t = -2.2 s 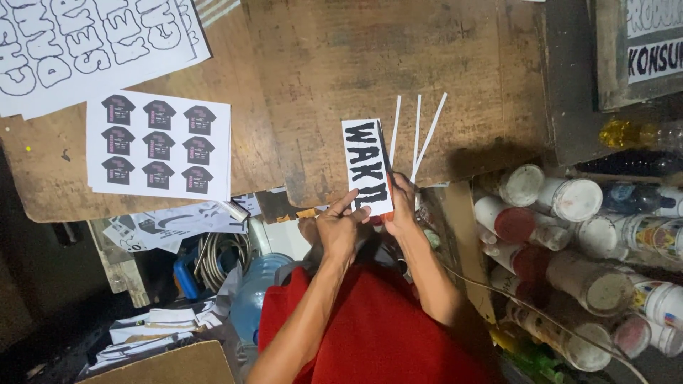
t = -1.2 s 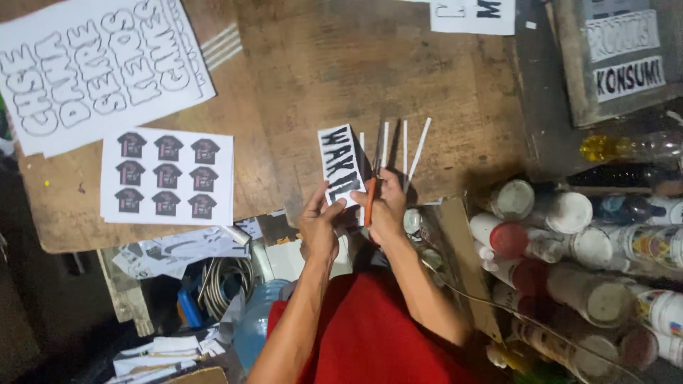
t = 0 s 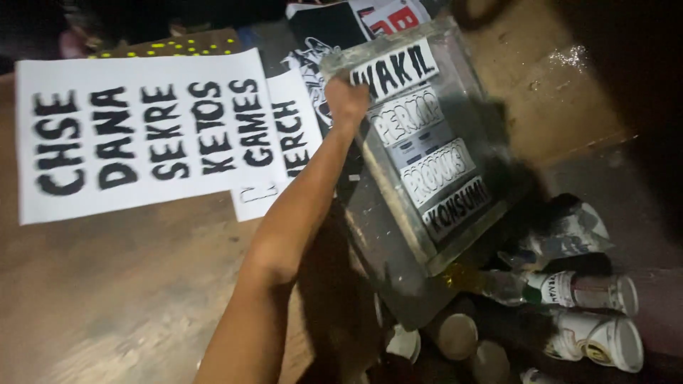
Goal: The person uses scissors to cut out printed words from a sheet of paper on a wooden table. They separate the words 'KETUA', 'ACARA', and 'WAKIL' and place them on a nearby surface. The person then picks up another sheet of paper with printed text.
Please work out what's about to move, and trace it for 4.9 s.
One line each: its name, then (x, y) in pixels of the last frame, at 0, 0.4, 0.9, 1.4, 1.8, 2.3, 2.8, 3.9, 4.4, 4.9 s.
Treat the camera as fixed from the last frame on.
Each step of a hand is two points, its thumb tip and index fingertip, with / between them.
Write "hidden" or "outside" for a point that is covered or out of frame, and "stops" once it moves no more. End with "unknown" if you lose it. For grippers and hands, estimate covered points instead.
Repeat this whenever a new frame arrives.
orange-handled scissors: (370, 305) (353, 288) (334, 271) (349, 301) stops
left hand: (359, 90)/(360, 80) (374, 83)/(365, 56) (181, 290)/(158, 275) outside outside outside outside outside outside outside
right hand: (398, 367)/(399, 378) (384, 331)/(385, 341) (340, 299)/(347, 287) outside outside outside outside outside unknown

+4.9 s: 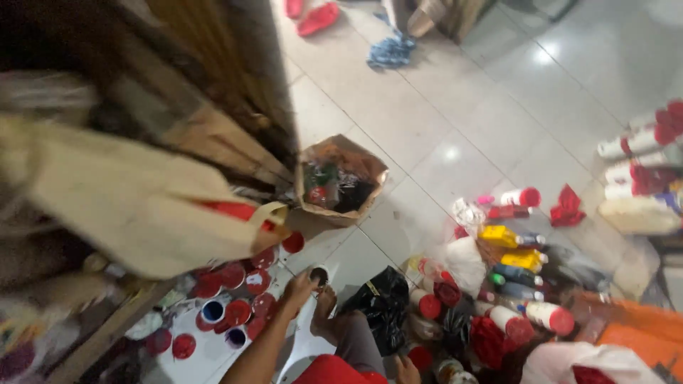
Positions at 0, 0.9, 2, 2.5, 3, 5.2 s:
left hand: (315, 283)/(309, 275) outside outside outside outside outside

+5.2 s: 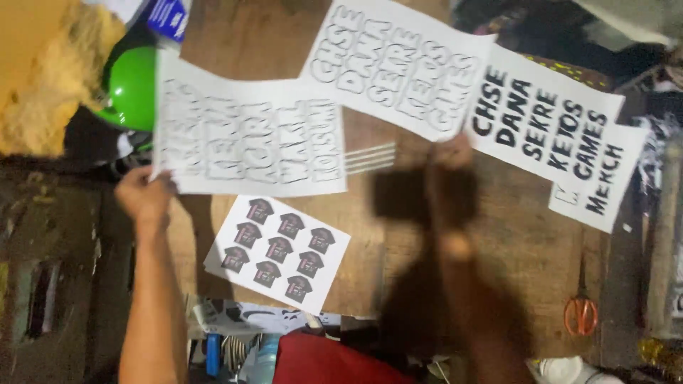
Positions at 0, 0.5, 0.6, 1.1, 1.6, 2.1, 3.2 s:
orange-handled scissors: (581, 301) (581, 301) (581, 301) (581, 301) (581, 301) (581, 301) (559, 293)
sheet with outlined TICKETING KETUA ACARA WAKIL KONSUMI: (251, 130) (237, 233) (284, 296) (316, 271) (468, 273) (455, 267) (467, 261)
left hand: (170, 172)/(161, 168) (193, 277)/(205, 219) (268, 307)/(287, 247) outside/(237, 365) (372, 315)/(374, 304) (377, 304)/(383, 291) (407, 285)/(406, 263)
right hand: (461, 144)/(462, 143) (276, 275)/(276, 266) (269, 294)/(264, 285) (386, 383)/(376, 343) (525, 328)/(535, 322) (505, 307)/(518, 302) (554, 325)/(563, 312)

